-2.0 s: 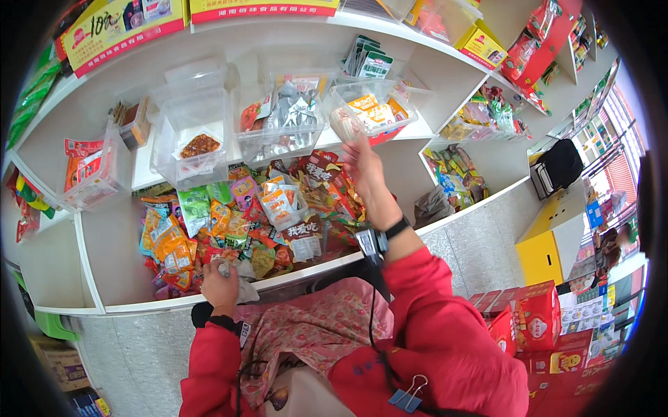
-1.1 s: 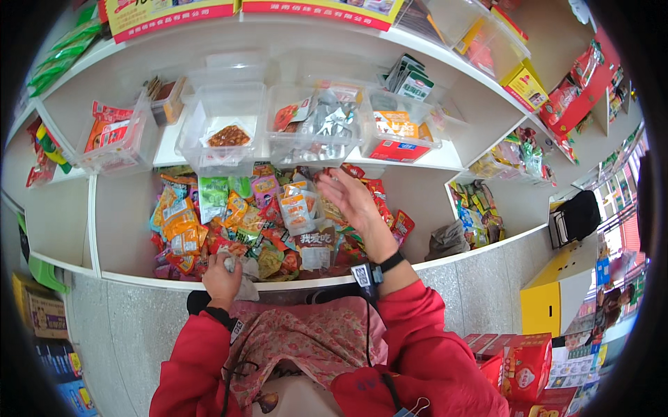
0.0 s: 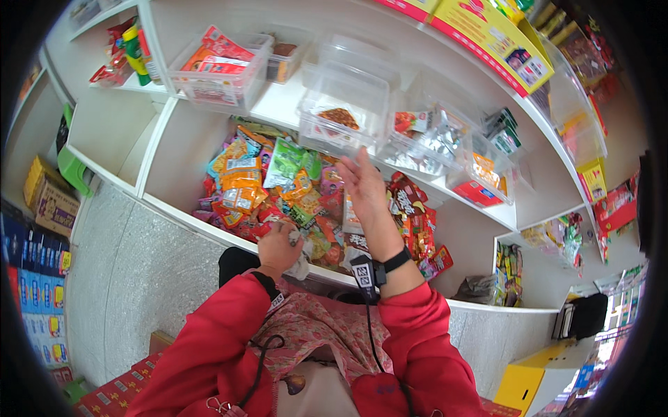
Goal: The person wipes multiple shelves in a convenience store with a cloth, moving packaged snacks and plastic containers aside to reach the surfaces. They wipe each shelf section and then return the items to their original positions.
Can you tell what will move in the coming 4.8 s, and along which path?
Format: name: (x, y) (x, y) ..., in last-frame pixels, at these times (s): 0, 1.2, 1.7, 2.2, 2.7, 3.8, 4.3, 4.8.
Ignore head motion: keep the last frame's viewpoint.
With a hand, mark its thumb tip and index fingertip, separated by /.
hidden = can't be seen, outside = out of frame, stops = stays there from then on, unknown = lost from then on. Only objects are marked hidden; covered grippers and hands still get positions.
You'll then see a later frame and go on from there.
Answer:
clear lidded bin with white label: (342, 113) (321, 101) stops
clear bin with green label and orange packets: (353, 214) (353, 214) (353, 214) (353, 214) (353, 214) (359, 209) (392, 212) (440, 259)
left hand: (300, 238)/(292, 230) (305, 240)/(296, 230) (307, 241)/(298, 230) (307, 242)/(297, 230) (295, 238)/(287, 228) (280, 241)/(275, 235) (284, 239)/(278, 231) (287, 234)/(279, 225)
right hand: (365, 150)/(352, 155) (371, 110)/(384, 108) (337, 127)/(324, 119) (227, 126)/(219, 105) (399, 255)/(400, 251) (372, 218)/(375, 220) (410, 226)/(412, 223) (460, 273)/(456, 278)

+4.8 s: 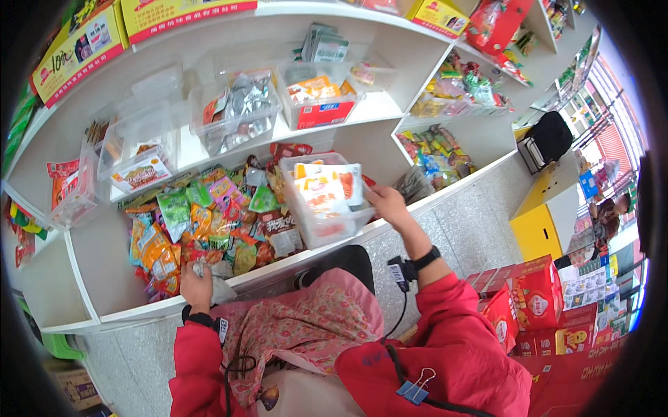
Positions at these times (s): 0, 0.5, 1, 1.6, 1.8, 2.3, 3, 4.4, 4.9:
clear bin with green label and orange packets: (327, 196) (418, 120) (386, 94) stops
dark green snack bag: hidden hidden hidden hidden hidden (332, 216) (329, 213) (344, 143) (359, 204)
right hand: (368, 191)/(371, 197) (432, 139)/(427, 144) (390, 99)/(388, 106) (403, 148)/(398, 155) (409, 187)/(407, 191) (370, 208)/(372, 210) (355, 213)/(356, 208) (363, 156)/(357, 144) (327, 228)/(320, 224)

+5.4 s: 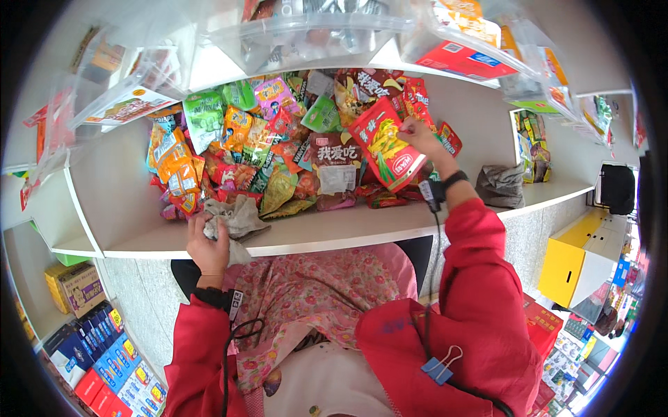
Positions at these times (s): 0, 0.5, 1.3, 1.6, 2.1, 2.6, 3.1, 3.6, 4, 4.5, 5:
grey wiping cloth: (236, 222) (237, 221) (312, 318) (295, 326) (282, 324) (251, 255) (214, 229) (212, 225) (209, 228) (214, 230) (215, 229)
red fries snack bag: (388, 144) (524, 395) outside outside (363, 414) (464, 278) (366, 172) (301, 118) (307, 110) (296, 138) (201, 115)
green and white chip bag: (204, 119) (204, 119) (204, 119) (204, 119) (204, 119) (204, 119) (204, 119) (204, 119) (204, 119) (204, 119) (226, 144)
left hand: (219, 222)/(210, 218) (221, 209)/(211, 202) (281, 288)/(298, 251) (240, 296)/(254, 270) (275, 297)/(282, 268) (192, 223)/(204, 217) (199, 212)/(191, 213) (202, 221)/(195, 222) (204, 222)/(196, 224) (203, 218)/(196, 221) (214, 222)/(203, 220)
right hand: (396, 137)/(398, 128) (485, 193)/(491, 162) (339, 296)/(341, 257) (491, 345)/(490, 228) (404, 247)/(401, 210) (483, 190)/(468, 176) (386, 163)/(386, 145) (323, 118)/(328, 113) (329, 113)/(336, 106) (327, 132)/(340, 127) (244, 101)/(243, 100)

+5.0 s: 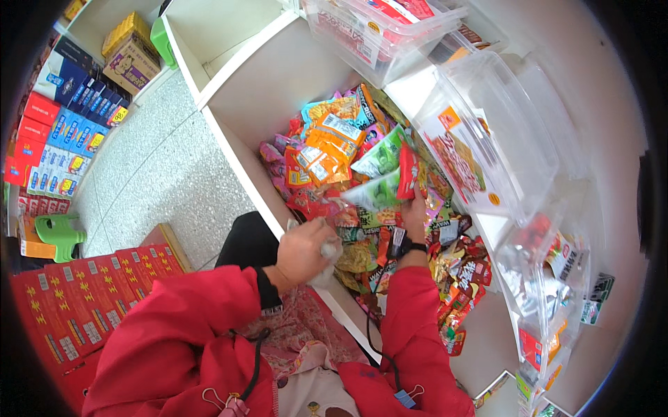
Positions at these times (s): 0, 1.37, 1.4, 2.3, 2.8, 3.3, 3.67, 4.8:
grey wiping cloth: (328, 255) (328, 241) (328, 241) (326, 240) (323, 239) (341, 266) (421, 406) (314, 234)
red fries snack bag: (407, 172) (485, 401) (492, 405) (556, 393) stops
green and white chip bag: (374, 192) (459, 364) (461, 368) (503, 353) (564, 355) stops
green and white chip bag: (380, 154) (502, 368) (506, 372) (574, 343) stops
left hand: (330, 248)/(330, 240) (336, 222)/(328, 211) (337, 222)/(329, 211) (335, 220)/(327, 209) (338, 223)/(329, 205) (360, 283)/(370, 276) (433, 396)/(436, 386) (309, 253)/(313, 226)
right hand: (414, 184)/(411, 179) (473, 385)/(480, 368) (479, 391)/(487, 374) (526, 383)/(535, 367) (505, 393)/(507, 381) (419, 391)/(416, 384) (405, 396)/(435, 397) (398, 350)/(402, 342)

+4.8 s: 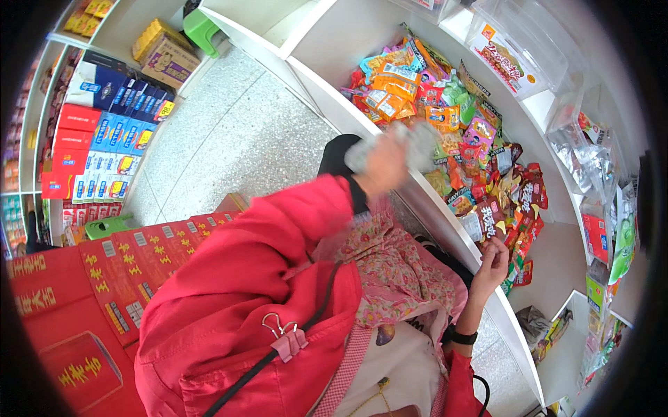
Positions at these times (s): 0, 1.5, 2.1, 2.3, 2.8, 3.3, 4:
grey wiping cloth: (402, 148) (522, 330) (460, 214) (457, 214) (467, 226) (440, 210) (480, 221)
left hand: (400, 166)/(401, 141) (434, 168)/(431, 165) (447, 183)/(445, 181) (450, 187)/(452, 185) (402, 122)/(399, 123) (395, 118)/(394, 121) (380, 109)/(380, 103)
right hand: (491, 245)/(492, 239) (510, 328)/(524, 331) (458, 224)/(473, 213) (456, 222)/(474, 209) (461, 229)/(480, 216) (440, 216)/(454, 197) (468, 241)/(487, 233)

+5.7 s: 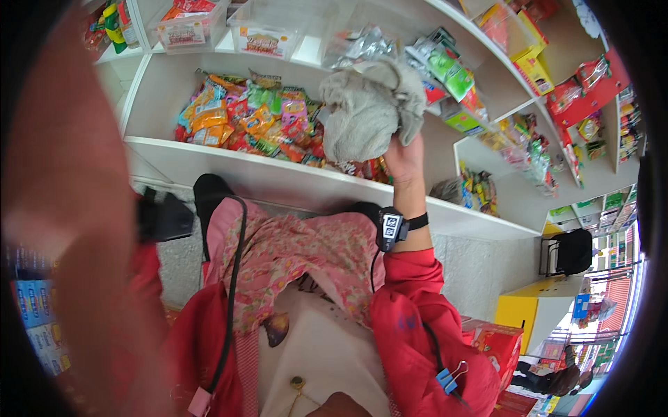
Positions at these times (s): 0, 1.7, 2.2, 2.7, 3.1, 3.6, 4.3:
grey wiping cloth: (371, 107) (298, 179) stops

